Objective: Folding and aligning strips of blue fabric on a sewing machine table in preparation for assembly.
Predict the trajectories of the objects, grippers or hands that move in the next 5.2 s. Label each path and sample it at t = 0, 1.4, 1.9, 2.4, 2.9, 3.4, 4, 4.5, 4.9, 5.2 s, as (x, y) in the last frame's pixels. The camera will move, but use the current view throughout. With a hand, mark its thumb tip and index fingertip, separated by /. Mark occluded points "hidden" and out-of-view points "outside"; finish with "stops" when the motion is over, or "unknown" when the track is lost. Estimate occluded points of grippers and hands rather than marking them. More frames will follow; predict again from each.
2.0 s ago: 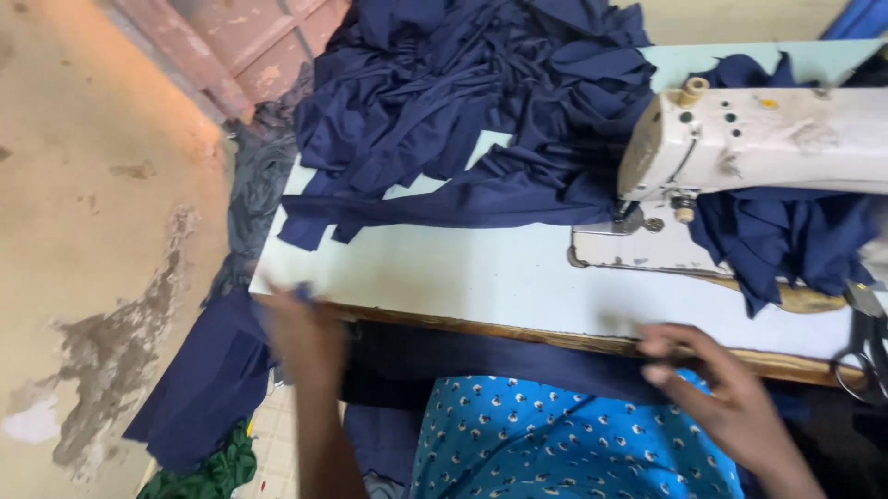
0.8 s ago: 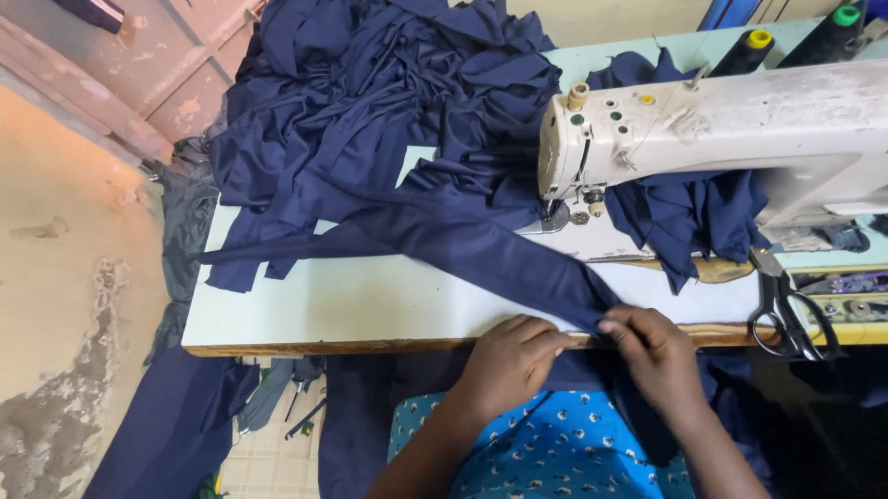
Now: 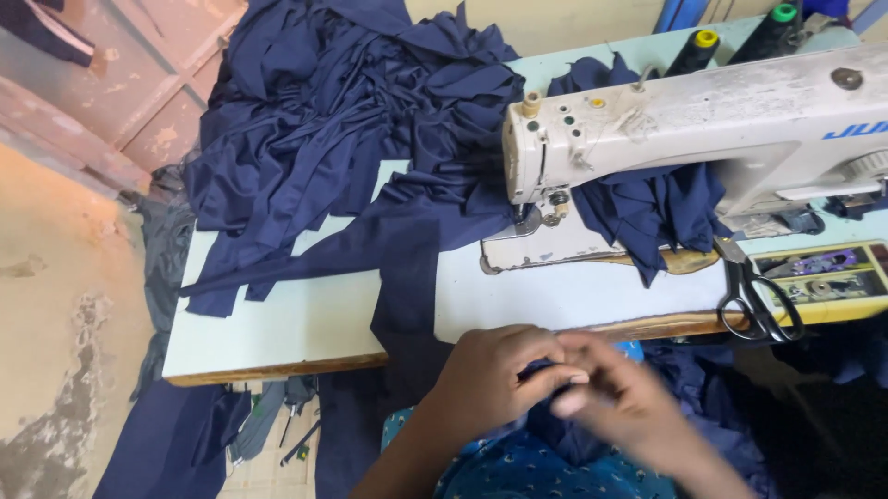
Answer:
long navy fabric panel: (413, 312) (422, 310) (422, 310) (422, 310) (422, 310) (422, 310) (422, 310) (422, 310) (414, 299) (406, 286)
small navy fabric piece: hidden (703, 199) (573, 250) (652, 323) (587, 402) (603, 403) (577, 430) (541, 337) (542, 315) (523, 287)
right hand: (564, 382)/(549, 344) (737, 210)/(722, 190) (622, 248)/(607, 265) (662, 338)/(682, 330) (608, 387)/(594, 366) (625, 398)/(624, 373) (612, 402)/(611, 412) (596, 348)/(590, 360) (596, 323)/(607, 326) (570, 279)/(581, 276)

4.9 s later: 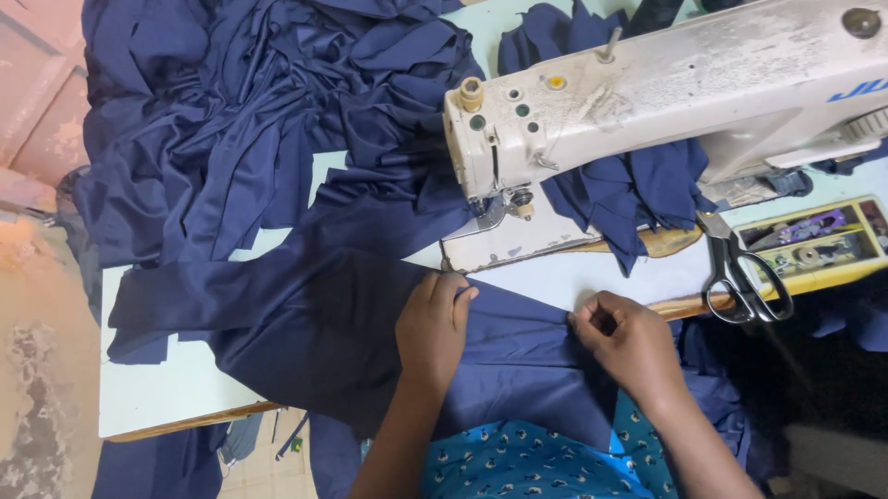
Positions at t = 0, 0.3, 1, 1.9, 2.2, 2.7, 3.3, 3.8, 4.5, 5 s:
long navy fabric panel: (368, 333) (357, 315) (346, 305) (370, 279) (366, 276) (370, 270) (364, 236) (385, 238) (373, 222) (348, 219)
small navy fabric piece: (516, 322) (494, 290) (493, 276) (525, 266) (524, 266) (522, 263) (473, 268) (463, 234) hidden hidden
left hand: (474, 288)/(461, 286) (455, 253)/(440, 251) (458, 240)/(446, 234) (501, 253)/(489, 217) (499, 252)/(488, 217) (493, 246)/(490, 208) (460, 237)/(487, 215) (465, 300)/(493, 275) (456, 252)/(483, 231) (461, 234)/(485, 218)
right hand: (576, 324)/(588, 326) (544, 275)/(556, 269) (547, 283)/(558, 276) (622, 227)/(624, 205) (742, 184)/(752, 153) (723, 207)/(720, 203) (520, 321)/(528, 282) (516, 371)/(511, 329) (505, 301)/(492, 267) (496, 227)/(492, 210)

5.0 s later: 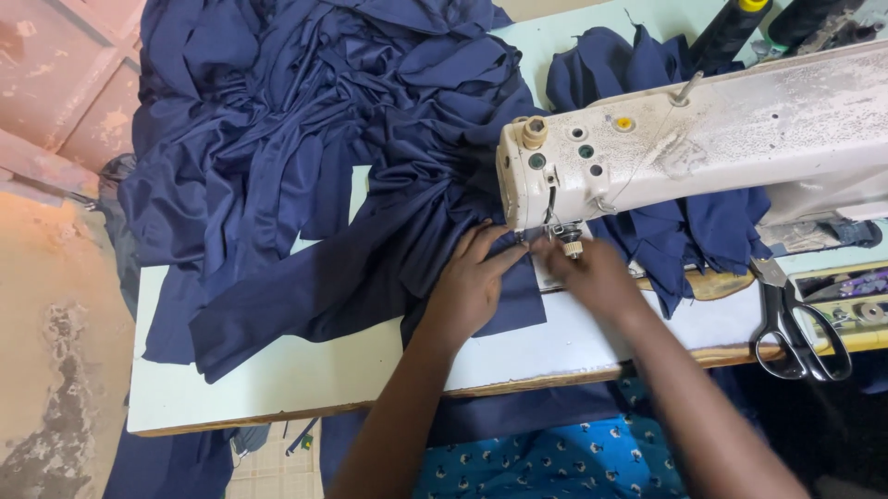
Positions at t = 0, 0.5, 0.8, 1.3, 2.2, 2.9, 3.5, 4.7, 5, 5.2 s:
long navy fabric panel: (395, 249) (394, 246) (401, 238) (326, 233) (391, 202) stops
long navy fabric panel: hidden hidden hidden hidden outside outside (458, 334) outside (556, 496) (445, 488)
left hand: (501, 261)/(527, 247) (512, 243)/(509, 238) (508, 239)/(510, 226) (437, 185)/(442, 184) outside outside/(247, 415) (248, 199)/(147, 187) outside (436, 433)/(442, 403) (267, 363)/(281, 347)
right hand: (537, 256)/(533, 237) (579, 250)/(585, 235) (804, 234)/(824, 211) (766, 308)/(740, 315) (730, 427)/(734, 420) (569, 485)/(549, 402) (642, 429)/(635, 418) outside/(568, 492) (687, 409)/(670, 399) outside

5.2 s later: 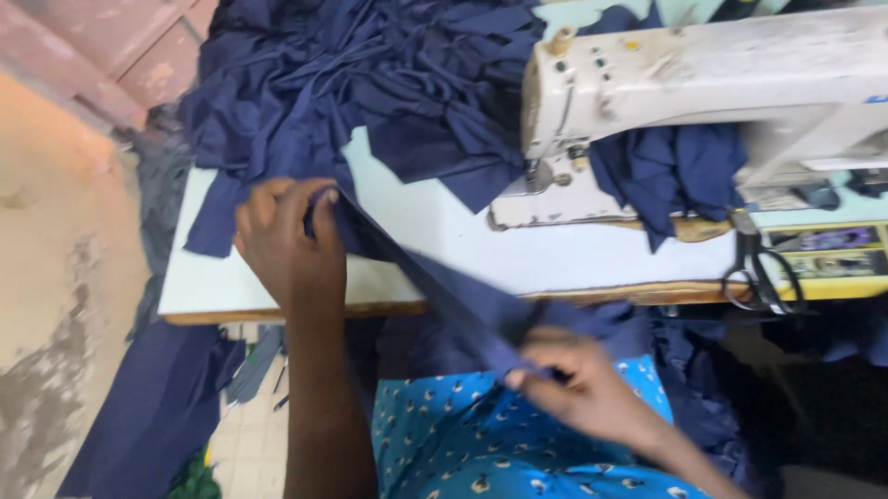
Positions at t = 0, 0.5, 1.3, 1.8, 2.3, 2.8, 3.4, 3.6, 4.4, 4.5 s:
long navy fabric panel: (465, 312) (513, 286) (458, 242) (458, 242) (458, 242) (458, 242) (442, 226) (453, 228) (561, 196) (563, 196)
small navy fabric piece: hidden hidden (698, 180) (561, 324) (513, 320) (511, 294) (521, 291) (529, 302) (588, 240) (589, 241)
left hand: (335, 197)/(345, 192) (510, 206)/(493, 169) (601, 273)/(605, 221) (548, 270)/(570, 267) (530, 281)/(477, 306) (505, 232)/(505, 230) (517, 227)/(523, 205) (523, 244)/(530, 234) (557, 207)/(547, 174) (557, 204)/(546, 170)
right hand: (519, 372)/(538, 382) (648, 309)/(651, 301) (740, 209)/(728, 197) (618, 301)/(615, 271) (520, 340)/(530, 330) (529, 329)/(527, 337) (538, 326)/(554, 342) (546, 332)/(560, 338) (781, 185)/(798, 158) (781, 182)/(795, 157)

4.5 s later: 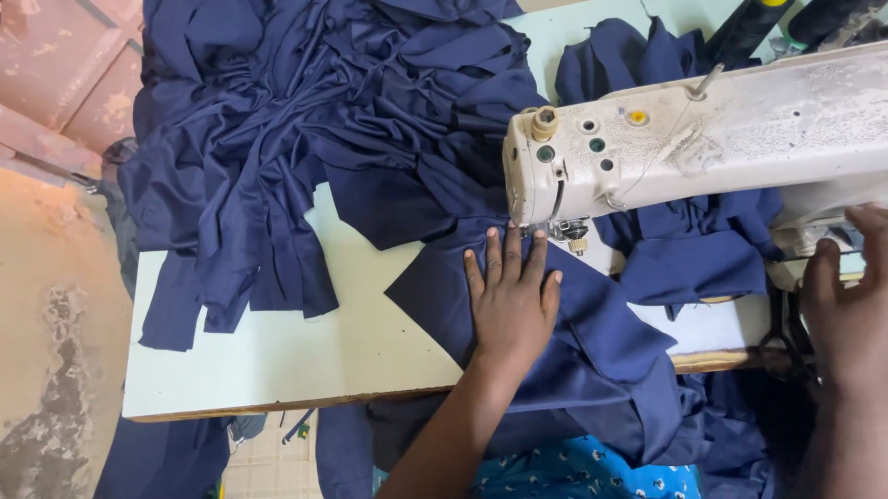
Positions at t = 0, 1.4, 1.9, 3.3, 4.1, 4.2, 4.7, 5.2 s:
long navy fabric panel: (562, 347) (474, 327) (466, 317) (503, 339) (471, 303) (469, 304) (413, 254) (370, 278)
small navy fabric piece: (597, 319) (503, 320) (514, 297) hidden hidden hidden hidden hidden
long navy fabric panel: hidden hidden hidden hidden hidden hidden (478, 437) (458, 428)
left hand: (557, 274)/(541, 232) (507, 266)/(540, 242) (537, 344)/(540, 325) (516, 269)/(531, 247) (505, 223)/(519, 238) (499, 224)/(519, 238) (376, 312)/(365, 321) (545, 470)/(535, 399)
right hand: (831, 242)/(848, 213) (523, 402)/(526, 373) (537, 443)/(550, 372) (633, 318)/(635, 271) (842, 258)/(841, 230) (845, 263)/(837, 230) (598, 435)/(574, 407) (567, 416)/(557, 376)

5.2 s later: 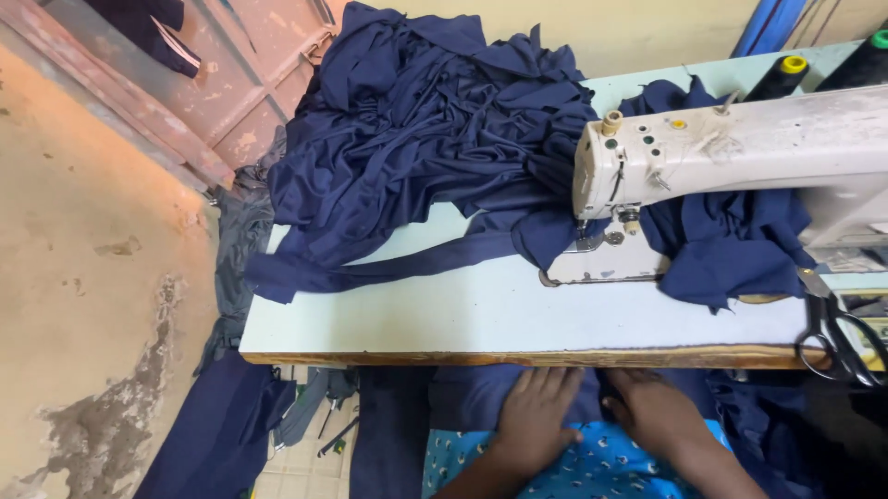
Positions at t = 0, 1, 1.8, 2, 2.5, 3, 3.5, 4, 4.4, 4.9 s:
long navy fabric panel: (506, 398) (489, 416) (484, 389) (489, 401) (491, 298) (505, 306) (594, 394) (515, 338) (470, 312) (489, 312)
small navy fabric piece: (726, 270) (726, 270) (726, 270) (726, 270) (726, 270) (726, 270) (726, 270) (726, 270) (723, 271) (649, 430)
left hand: (585, 439)/(580, 372) (602, 457)/(602, 453) (331, 349)/(322, 384) (370, 365)/(311, 348) (231, 128)/(203, 73) (616, 397)/(630, 385) (516, 385)/(482, 373) (382, 237)/(375, 217) (540, 314)/(532, 276) (675, 414)/(661, 407)
right hand: (607, 403)/(599, 367) (604, 435)/(598, 463) (646, 417)/(621, 399) (613, 412)/(601, 372) (626, 462)/(652, 469) (641, 403)/(638, 413) (755, 407)/(747, 370) (702, 358)/(697, 357) (712, 291)/(727, 297) (688, 413)/(681, 385)

